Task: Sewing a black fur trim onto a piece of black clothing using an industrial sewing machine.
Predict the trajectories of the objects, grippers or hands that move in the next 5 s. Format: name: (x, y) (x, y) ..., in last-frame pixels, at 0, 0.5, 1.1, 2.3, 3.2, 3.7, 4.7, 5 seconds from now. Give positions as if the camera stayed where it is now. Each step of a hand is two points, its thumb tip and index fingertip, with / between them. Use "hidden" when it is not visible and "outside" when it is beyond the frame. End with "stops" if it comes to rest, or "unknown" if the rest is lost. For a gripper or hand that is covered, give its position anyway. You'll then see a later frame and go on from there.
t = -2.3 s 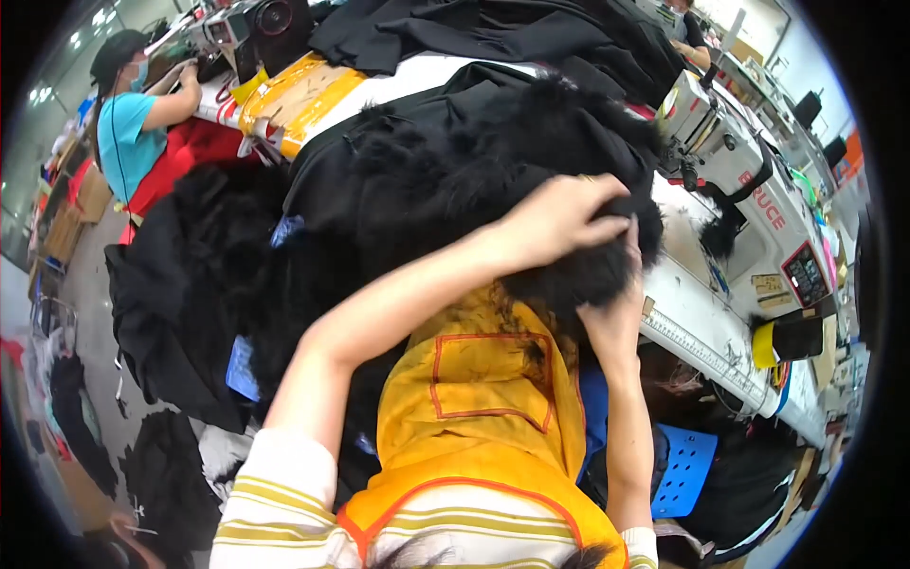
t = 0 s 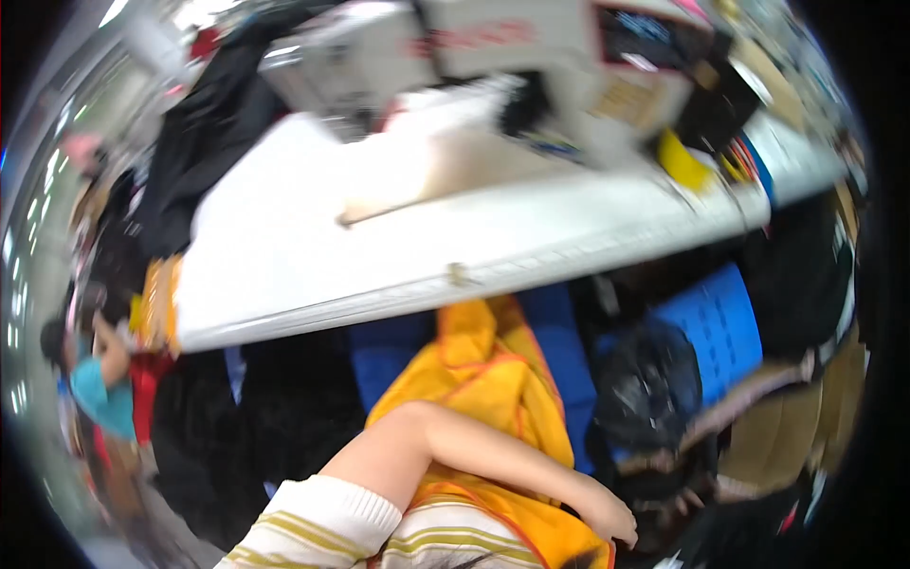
black zippered garment: hidden (173, 126) (236, 89) (227, 241) (239, 297) (263, 231) (240, 260) (234, 265)
left hand: (607, 555)/(618, 548) (282, 215)/(293, 191) (247, 79)/(253, 51) (247, 415)/(256, 389) (93, 321)/(84, 305) (216, 149)/(232, 154) (252, 296)/(253, 265) (236, 296)/(227, 277)
right hand: (701, 455)/(706, 439) (767, 310)/(758, 297) (360, 282)/(335, 293) (133, 391)/(123, 368) (367, 321)/(334, 260) (286, 284)/(270, 244) (280, 246)/(270, 224) (261, 278)/(250, 261)

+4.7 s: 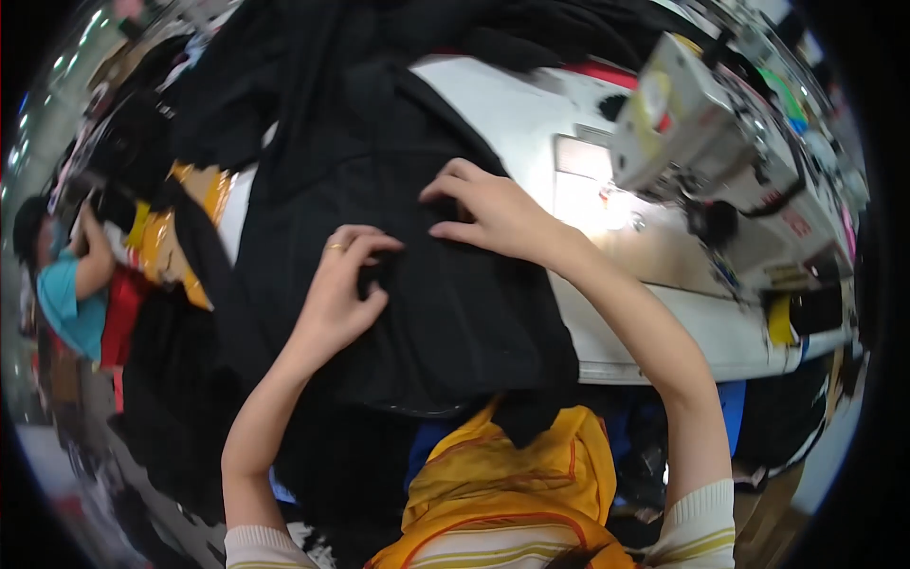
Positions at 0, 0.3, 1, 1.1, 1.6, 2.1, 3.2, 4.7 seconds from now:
black zippered garment: (391, 242) (372, 238) (351, 233) (351, 230) (357, 210) (358, 216) (463, 178) (447, 153)
left hand: (371, 286)/(395, 249) (341, 274)/(342, 246) (354, 294)/(365, 290) (352, 296)/(365, 291) (392, 284)/(407, 268) (387, 346)/(386, 345) (485, 25)/outside (352, 192)/(358, 159)
right hand: (437, 235)/(429, 198) (383, 260)/(378, 232) (393, 238)/(386, 226) (398, 231)/(390, 216) (391, 218)/(402, 204) (311, 102)/(327, 97) (594, 315)/(570, 288) (545, 337)/(519, 315)

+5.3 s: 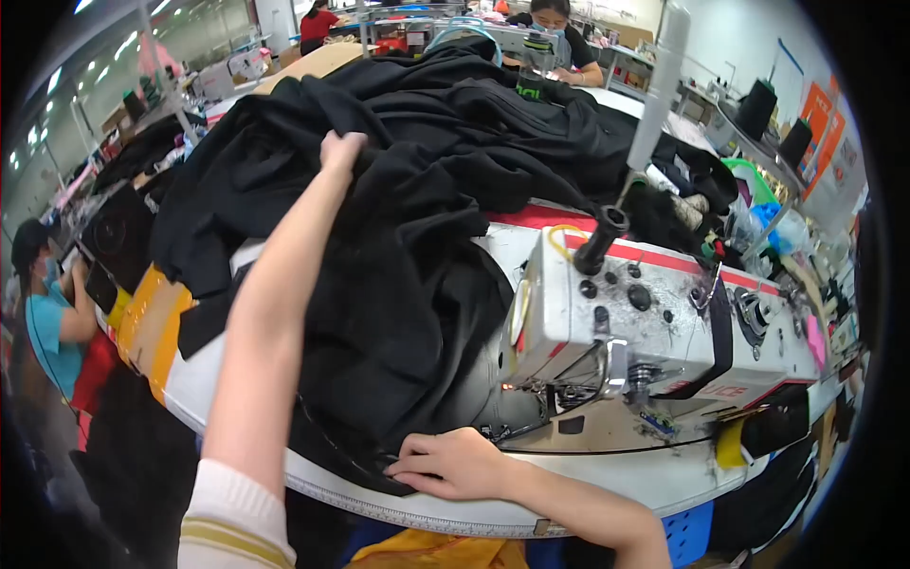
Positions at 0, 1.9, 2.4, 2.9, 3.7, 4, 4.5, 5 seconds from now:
black zippered garment: (384, 284) (311, 390) (355, 428) (425, 381) (378, 393) (378, 393) (378, 393) (380, 341)
black fur trim strip: hidden hidden hidden hidden (323, 515) outside (563, 568) (544, 557)
left hand: (359, 140)/(348, 136) (319, 239)/(326, 225) (276, 343)/(292, 316) (351, 279)/(366, 256) (342, 559)/(341, 558) outside/(454, 551) outside (508, 418)/(526, 410)
right hand: (405, 482)/(394, 473) (412, 496)/(392, 489) (414, 447)/(395, 430) (469, 412)/(451, 375) (362, 557)/(349, 520) outside outside/(580, 533) (639, 483)/(630, 459)

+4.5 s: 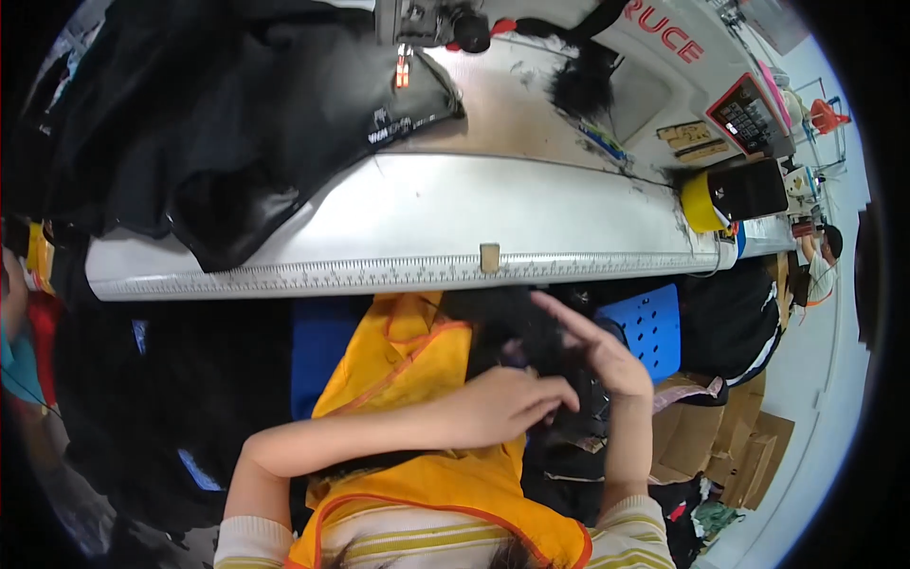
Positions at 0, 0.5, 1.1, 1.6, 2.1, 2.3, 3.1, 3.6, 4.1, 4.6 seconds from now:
black zippered garment: (227, 121) (221, 84) (236, 61) (243, 42) (246, 43) (244, 41) (237, 45) (223, 68) (218, 60) (235, 57)
black fur trim strip: (533, 349) (504, 338) (558, 280) (556, 275) (555, 291) (557, 288) (560, 292) (555, 288) (523, 249) (517, 263)
left hand: (556, 408)/(574, 404) (399, 149)/(417, 131) (385, 134)/(392, 110) (393, 109)/(400, 94) (373, 108)/(394, 90) (376, 106)/(398, 87) (368, 95)/(393, 86) (382, 133)/(376, 125) (391, 113)/(401, 97) (393, 131)/(401, 108)
right hand: (600, 350)/(539, 299) (593, 222)/(573, 193) (477, 148)/(444, 113) (456, 136)/(448, 117) (464, 120)/(476, 126) (466, 118)/(476, 122) (477, 117)/(483, 118) (456, 150)/(449, 130) (409, 125)/(413, 145) (447, 131)/(446, 120)

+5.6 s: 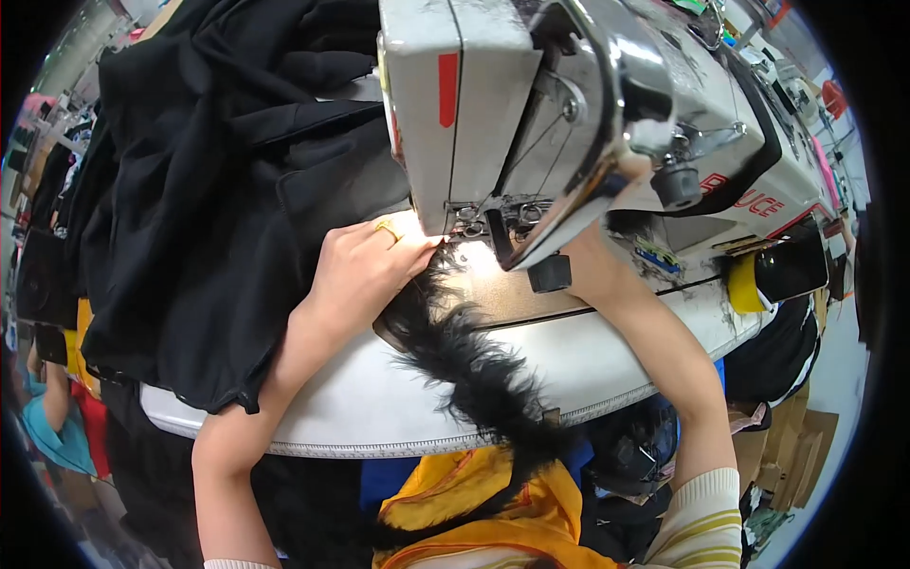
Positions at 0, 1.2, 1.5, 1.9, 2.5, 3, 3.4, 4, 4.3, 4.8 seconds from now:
black zippered garment: (235, 213) (231, 234) (228, 212) (235, 200) (234, 196) (232, 234) (228, 203) (244, 185) (233, 191) (233, 206)
black fur trim strip: (498, 398) (478, 417) (456, 404) (456, 398) (461, 403) (465, 439) (440, 415) (442, 407) (441, 403) (423, 423)
left hand: (427, 255)/(419, 248) (408, 277)/(416, 261) (401, 270)/(426, 246) (390, 257)/(421, 231) (411, 247)/(417, 233) (414, 301)/(426, 270) (414, 261)/(411, 245) (419, 235)/(412, 227) (429, 231)/(415, 220) (432, 268)/(426, 254)
right hand: (521, 253)/(522, 251) (491, 259)/(456, 246) (525, 261)/(531, 261) (533, 245)/(541, 245) (524, 242)/(525, 237) (509, 267)/(471, 246) (538, 238)/(521, 224) (537, 208)/(539, 171) (537, 225)/(538, 210) (472, 267)/(475, 250)

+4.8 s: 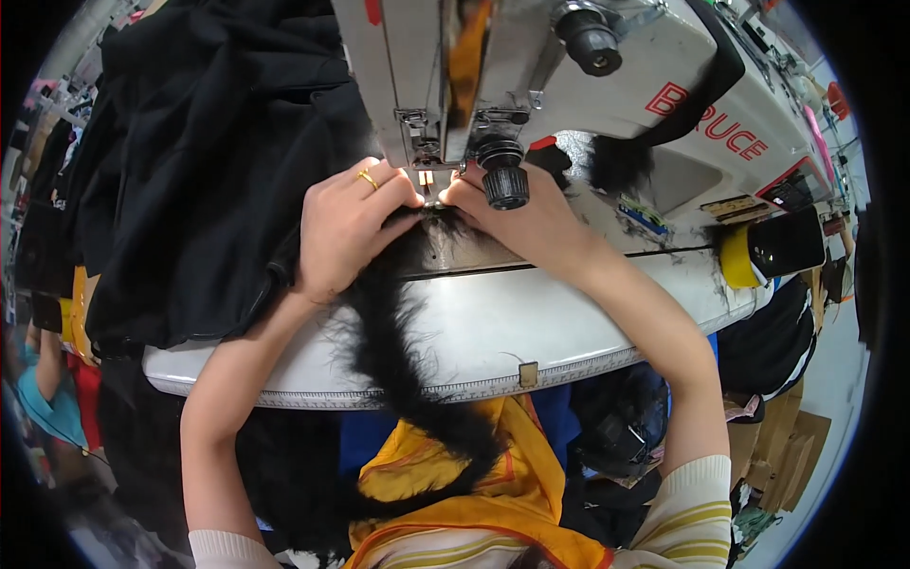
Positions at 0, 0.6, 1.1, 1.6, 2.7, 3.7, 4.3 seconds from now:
black zippered garment: (220, 156) (227, 150) (218, 160) (217, 184) (221, 153) (233, 169) (236, 185)
black fur trim strip: (398, 377) (385, 357) (358, 351) (342, 360) (348, 332) (314, 374) (299, 379)
left hand: (411, 218)/(405, 202) (369, 212)/(387, 194) (369, 211)/(390, 180) (397, 226)/(388, 213) (403, 208)/(414, 194) (385, 248)/(394, 218) (374, 258)/(399, 219)
right hand: (452, 218)/(454, 200) (515, 197)/(503, 188) (509, 211)/(506, 208) (490, 202)/(454, 188) (521, 194)/(515, 183) (521, 213)/(490, 192) (518, 231)/(465, 202)

